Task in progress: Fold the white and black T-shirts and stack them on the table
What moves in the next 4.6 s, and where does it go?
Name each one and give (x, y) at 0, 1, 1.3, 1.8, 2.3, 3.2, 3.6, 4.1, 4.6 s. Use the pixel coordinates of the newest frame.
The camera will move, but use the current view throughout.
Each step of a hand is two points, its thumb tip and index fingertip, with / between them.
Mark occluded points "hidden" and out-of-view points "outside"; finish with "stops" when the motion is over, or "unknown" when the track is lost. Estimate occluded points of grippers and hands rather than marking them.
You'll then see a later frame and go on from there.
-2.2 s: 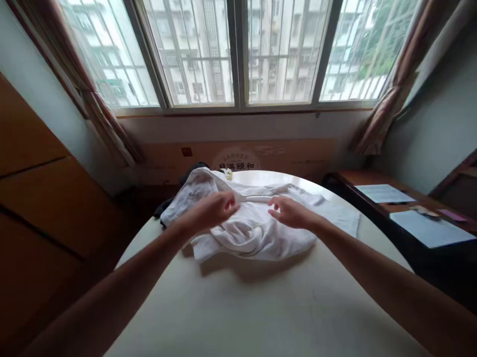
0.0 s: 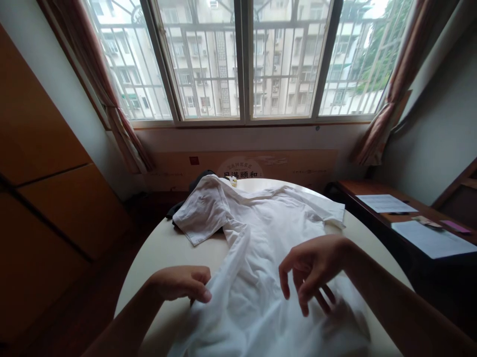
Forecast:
white T-shirt: hidden (273, 244) (273, 239) (270, 236) (270, 233) (266, 238) (259, 240) stops
right hand: (304, 299)/(291, 293) (282, 247)/(281, 226) (279, 214)/(276, 209) (267, 191)/(269, 186) (267, 189)/(273, 182) (313, 199)/(309, 196) (281, 209)/(285, 197) unknown

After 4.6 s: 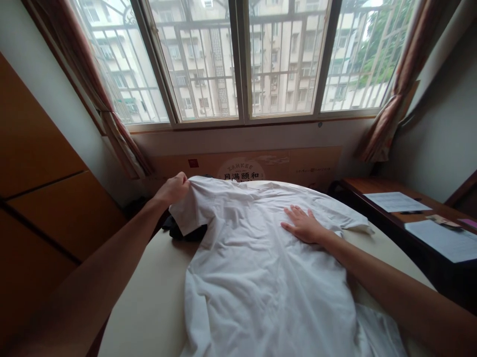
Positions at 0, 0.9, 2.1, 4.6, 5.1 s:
white T-shirt: (265, 253) (267, 247) (270, 249) (278, 269) (271, 262)
left hand: (189, 182)/(187, 185) (258, 195)/(249, 199) (279, 243)/(276, 224) (244, 238)/(245, 222) (185, 196)/(186, 197)
right hand: (282, 223)/(285, 209) (280, 224)/(285, 209) (329, 209)/(327, 202) unknown

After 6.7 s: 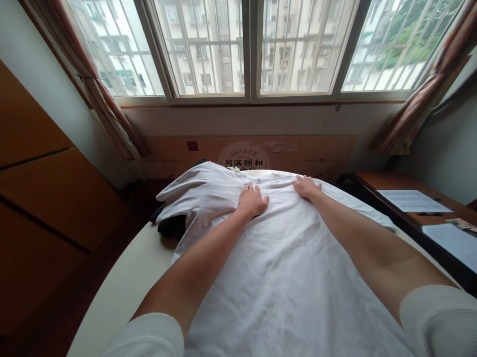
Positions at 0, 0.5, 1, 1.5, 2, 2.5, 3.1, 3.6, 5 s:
white T-shirt: (272, 243) (274, 242) (276, 240) (273, 239) (262, 244) (265, 243) (268, 245) (269, 247) (269, 240)
left hand: (268, 197)/(256, 187) (267, 197)/(256, 187) (267, 197)/(257, 187) (268, 197)/(257, 186) (229, 180)/(225, 172) (184, 178)/(185, 186) (178, 183)/(175, 178) (206, 190)/(197, 175) (262, 185)/(247, 177)
right hand: (295, 180)/(296, 177) (300, 179)/(299, 179) (298, 173)/(296, 171) (272, 183)/(277, 172) (292, 187)/(295, 181) (317, 189)/(316, 185) (333, 195)/(334, 189) (324, 199)/(326, 191) (280, 180)/(279, 177)

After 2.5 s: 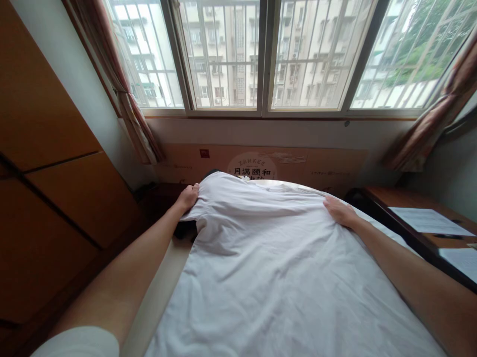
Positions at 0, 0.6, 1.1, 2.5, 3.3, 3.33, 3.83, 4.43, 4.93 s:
white T-shirt: (272, 251) (275, 253) (276, 255) (276, 248) (277, 246) (278, 246) (278, 249) (280, 257) (289, 284)
left hand: (200, 183)/(200, 190) (194, 187)/(192, 182) (220, 195)/(212, 181) (271, 194)/(257, 185) (273, 193)/(256, 185) (273, 193)/(256, 185) (269, 188)/(260, 182) (277, 291)/(270, 254) outside
right hand: (325, 200)/(324, 196) (342, 207)/(343, 202) (333, 210)/(334, 203) (289, 190)/(288, 187) (284, 187)/(287, 180) (283, 188)/(288, 180) (323, 205)/(328, 199) (320, 217)/(322, 205) outside/(296, 317)

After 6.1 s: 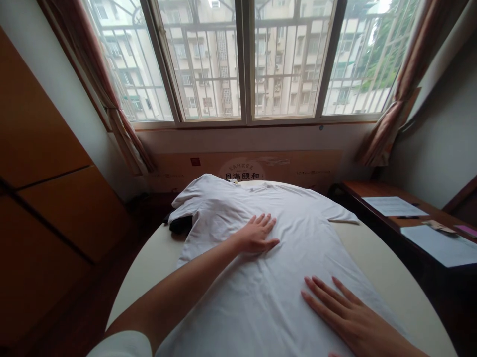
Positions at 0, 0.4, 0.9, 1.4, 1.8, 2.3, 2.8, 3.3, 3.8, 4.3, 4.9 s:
white T-shirt: (267, 253) (270, 259) (270, 264) (269, 269) (270, 260) (265, 251) (262, 243) (262, 240) (264, 243) (262, 239) (261, 240)
left hand: (280, 243)/(276, 220) (305, 316)/(303, 265) outside outside/(240, 322) (266, 262)/(261, 238) (260, 225)/(253, 213) stops
right hand: outside/(304, 298) outside/(316, 323) unknown

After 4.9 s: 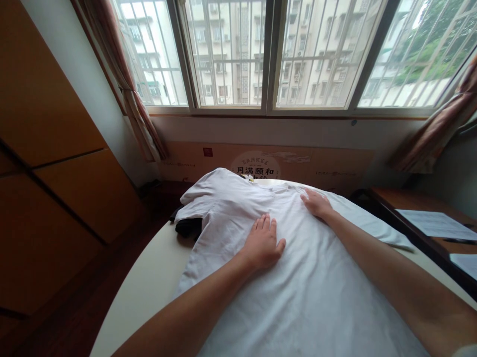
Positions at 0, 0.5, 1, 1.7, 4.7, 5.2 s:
white T-shirt: (279, 250) (284, 255) (279, 262) (280, 265) (277, 257) (268, 248)
left hand: (285, 240)/(275, 220) (284, 239)/(273, 219) (283, 239)/(273, 220) (283, 238)/(274, 220) (278, 200)/(275, 198) (268, 190)/(268, 187)
right hand: (303, 195)/(304, 190) (374, 219)/(377, 219) (316, 201)/(317, 198) (322, 209)/(326, 210) (323, 221)/(319, 209) (295, 199)/(298, 193)

